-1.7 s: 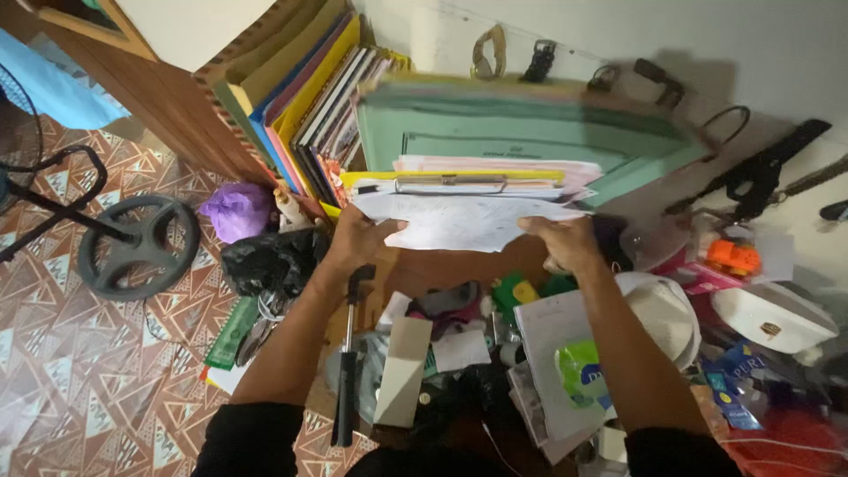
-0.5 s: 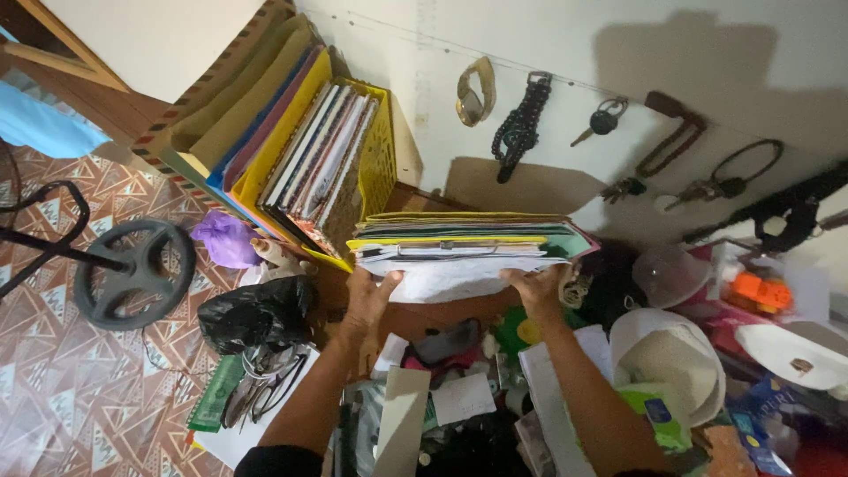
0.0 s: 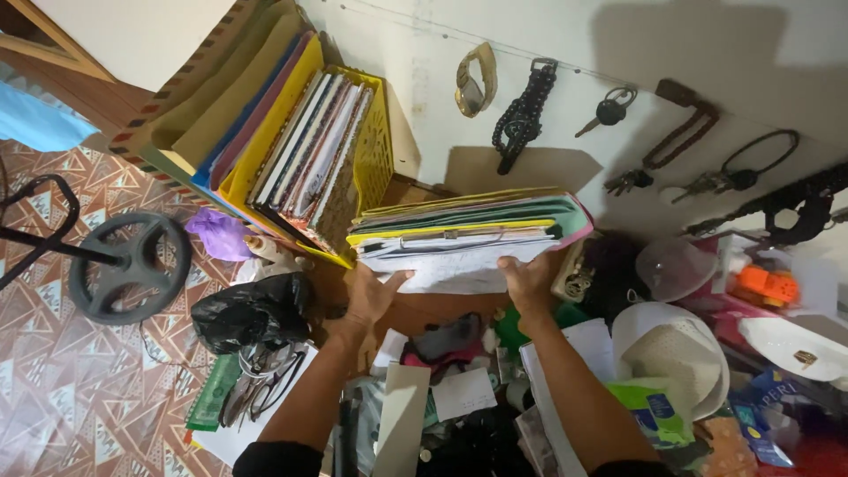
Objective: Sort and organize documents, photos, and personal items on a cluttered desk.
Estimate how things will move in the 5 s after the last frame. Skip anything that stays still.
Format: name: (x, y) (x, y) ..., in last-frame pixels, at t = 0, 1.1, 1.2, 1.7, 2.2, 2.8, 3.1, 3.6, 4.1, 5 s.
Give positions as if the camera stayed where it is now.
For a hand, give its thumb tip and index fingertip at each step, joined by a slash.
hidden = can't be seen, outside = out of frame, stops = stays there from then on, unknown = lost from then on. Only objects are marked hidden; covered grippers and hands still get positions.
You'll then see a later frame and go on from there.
stack of papers and folders: (461, 248) (436, 267) (433, 269) (428, 260) (439, 246) (438, 234) (437, 228) (434, 233) (443, 241) (453, 237)
green and yellow felt piece: (514, 325) hidden hidden hidden hidden (487, 323) (494, 330) (507, 342) (520, 354) (520, 354)
left hand: (413, 274)/(385, 244) (441, 325)/(405, 310) (439, 324)/(405, 308) (430, 301)/(413, 294) (435, 287)/(431, 289) (430, 261)/(424, 259) (428, 257)/(425, 254) (426, 265)/(424, 270) (428, 281)/(424, 279) (361, 299)/(361, 290)
right hand: (502, 260)/(518, 231) (485, 247)/(486, 210) (477, 244)/(475, 211) (456, 231)/(454, 201) (467, 220)/(469, 191) (474, 329)/(466, 287) (465, 338)/(474, 323) (475, 381)/(473, 358) (509, 313)/(516, 291) (436, 351)/(434, 315)

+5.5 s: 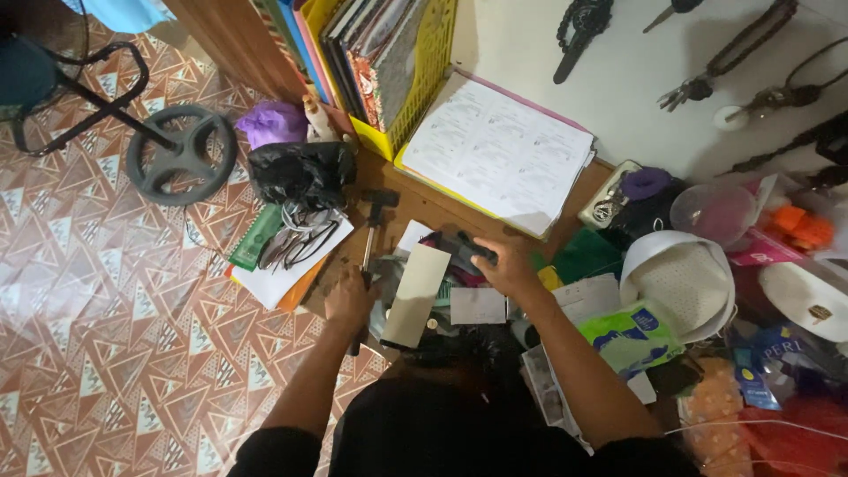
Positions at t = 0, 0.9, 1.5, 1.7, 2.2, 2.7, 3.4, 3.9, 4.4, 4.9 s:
black selfie stick: (366, 269) (450, 229) (501, 155) (500, 131) (515, 108) (518, 105) stops
flat green and white box: (416, 295) (416, 295) (416, 295) (416, 295) (416, 295) (416, 295) (424, 283) (383, 252) (392, 207) (374, 212)
grey and pink cloth pouch: (457, 252) (457, 252) (457, 252) (457, 252) (457, 252) (457, 252) (460, 240) (492, 211) (487, 210) (495, 219)
left hand: (378, 288)/(357, 271) (461, 248)/(457, 239) (509, 157)/(506, 160) (511, 133)/(507, 137) (501, 117)/(499, 121) (436, 164)/(439, 163) (430, 292)/(402, 257) (374, 244)/(367, 225) (397, 223)/(380, 194) (433, 299)/(436, 271)
right hand: (471, 260)/(474, 240) (468, 279)/(466, 241) (514, 212)/(535, 179) (525, 177)/(538, 151) (545, 126)/(544, 102) (543, 121)/(550, 96) (470, 256)/(471, 233) (507, 216)/(510, 208) (513, 209)/(514, 194) (520, 213)/(514, 196)

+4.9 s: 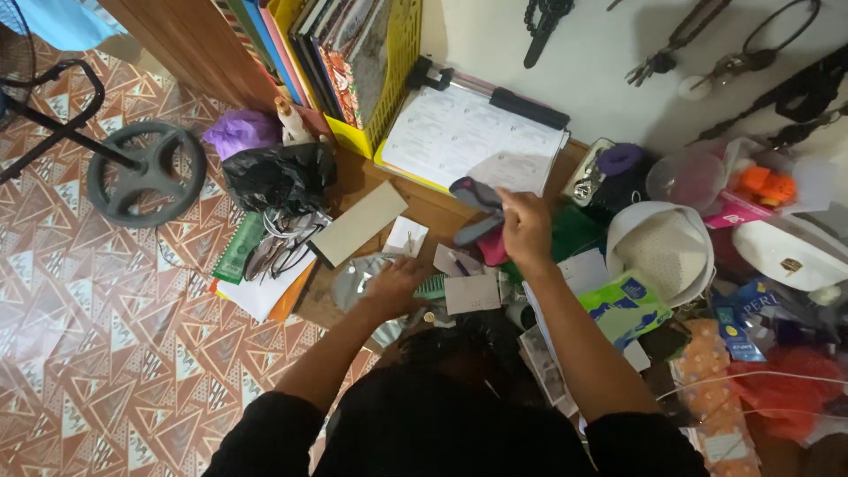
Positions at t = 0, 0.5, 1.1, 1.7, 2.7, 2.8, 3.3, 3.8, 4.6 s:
flat green and white box: (359, 223) (359, 223) (359, 223) (368, 212) (392, 200) (392, 195) (429, 168) (464, 111) (452, 111)
grey and pink cloth pouch: (482, 215) (486, 232) stops
mint green comb: (429, 286) (428, 255) (423, 215) (439, 216) (469, 123) (463, 117) (445, 103) hidden hidden
left hand: (428, 302)/(428, 273) (409, 262)/(414, 252) (376, 224)/(375, 217) (356, 240)/(342, 207) (376, 233)/(375, 226) (377, 229)/(374, 221) (403, 190)/(402, 183) (442, 122)/(450, 111) (403, 247)/(388, 236)
right hand: (506, 206)/(499, 190) (457, 263)/(451, 242) (451, 240)/(450, 229) (466, 233)/(461, 223) (492, 150)/(492, 139) (486, 140)/(486, 127) (471, 116)/(468, 101) (531, 149)/(535, 144) (484, 225)/(484, 213)

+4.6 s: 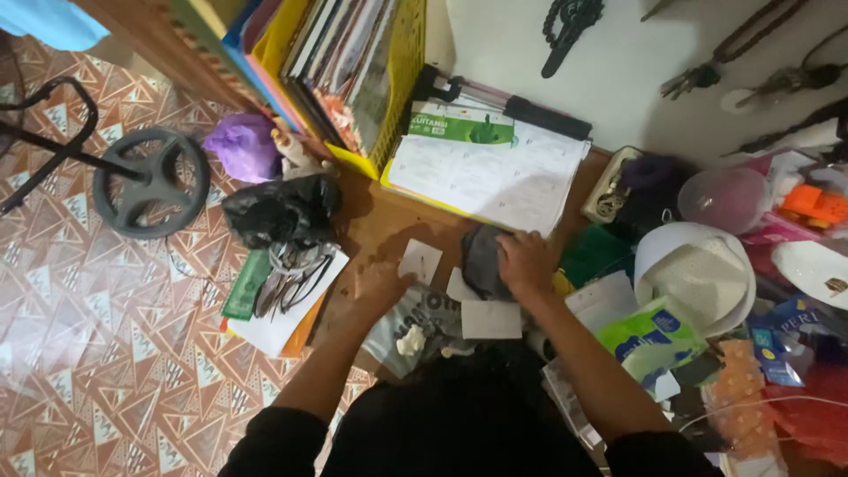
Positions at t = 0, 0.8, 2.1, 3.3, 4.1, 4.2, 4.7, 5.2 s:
small folded white paper: (420, 261) (419, 256) (420, 254) (432, 120) stops
left hand: (414, 277)/(398, 263) (417, 261)/(396, 244) (413, 254)/(418, 244) (428, 209)/(425, 205) (430, 225)/(433, 221) (434, 210)/(439, 206) (441, 182)/(436, 171) (412, 250)/(411, 236)
right hand: (499, 252)/(499, 239) (442, 276)/(446, 252) (434, 260)/(432, 249) (479, 223)/(485, 213) (461, 211)/(457, 201) (461, 201)/(457, 195) (478, 154)/(477, 152) (501, 212)/(505, 209)

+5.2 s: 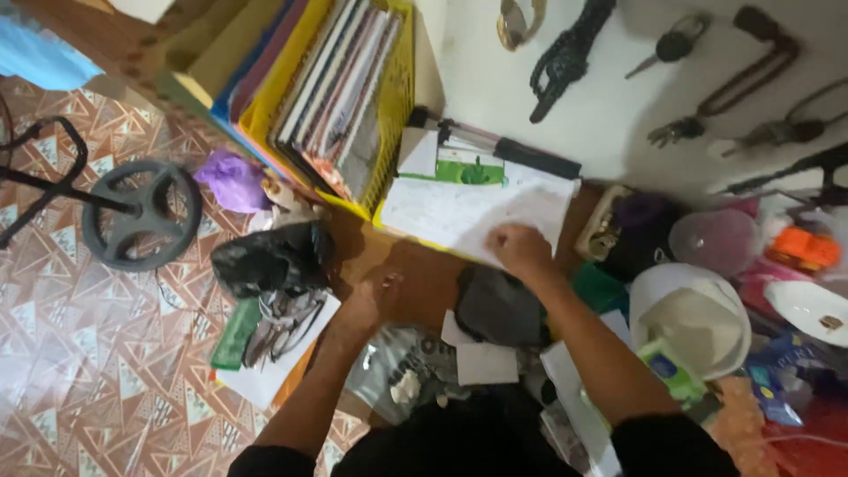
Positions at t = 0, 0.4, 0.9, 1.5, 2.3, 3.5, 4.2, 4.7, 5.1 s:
grey and pink cloth pouch: (501, 307) (491, 312) (534, 216) (529, 210) stops
white rectangular paper slip: (486, 363) (486, 363) (486, 363) (475, 334) (455, 334) (471, 320) (421, 323) (358, 360) hidden
blue and white pen: hidden hidden (475, 343) (468, 339) (462, 336) (497, 308) (467, 308) (460, 320) (450, 326)
tiny ID photo: hidden hidden hidden hidden hidden hidden hidden (446, 337) (448, 301)
left hand: (397, 285)/(397, 269) (393, 314)/(390, 309) (399, 359)/(396, 350) (424, 372)/(414, 354) (395, 342)/(396, 338) (442, 362)/(440, 341) (405, 316)/(402, 307) (362, 360)/(365, 344) (387, 378)/(389, 370)
right hand: (486, 243)/(490, 239) (497, 296)/(494, 285) (511, 292)/(521, 261) (485, 341)/(486, 332) (472, 340)/(476, 331) (483, 310)/(480, 310) (446, 330)/(448, 320) (454, 333)/(460, 327) (446, 337)/(456, 327)

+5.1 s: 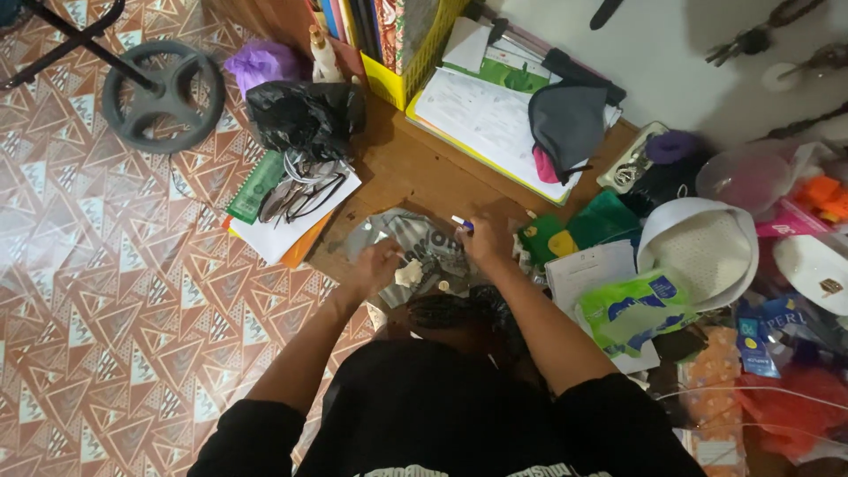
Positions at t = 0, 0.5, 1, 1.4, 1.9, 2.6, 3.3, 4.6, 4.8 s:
blue and white pen: (465, 225) (466, 218) (517, 102) (507, 82) (525, 101) stops
grey printed plastic bag: (408, 254) (408, 254) (408, 254) (408, 254) (408, 253) (412, 206) (408, 191) (399, 201) (389, 203)
crumpled white tissue: (408, 273) (406, 259) (374, 229) (370, 223) (363, 216) hidden hidden hidden hidden
tiny ID photo: (467, 201) (478, 157) (489, 113) (487, 99) stops
left hand: (397, 255)/(400, 250) (414, 269)/(408, 249) (382, 233)/(378, 219) (361, 193)/(364, 211) (381, 214)/(368, 199) (398, 188)/(424, 223) (381, 186)/(392, 185) (329, 191)/(329, 177) (328, 189)/(322, 180)
right hand: (459, 232)/(471, 226) (462, 223)/(469, 219) (489, 117)/(495, 115) (513, 96)/(512, 75) (428, 230)/(435, 223) (420, 224)/(432, 217) (430, 208)/(433, 202) (464, 166)/(473, 174) (450, 173)/(455, 179)

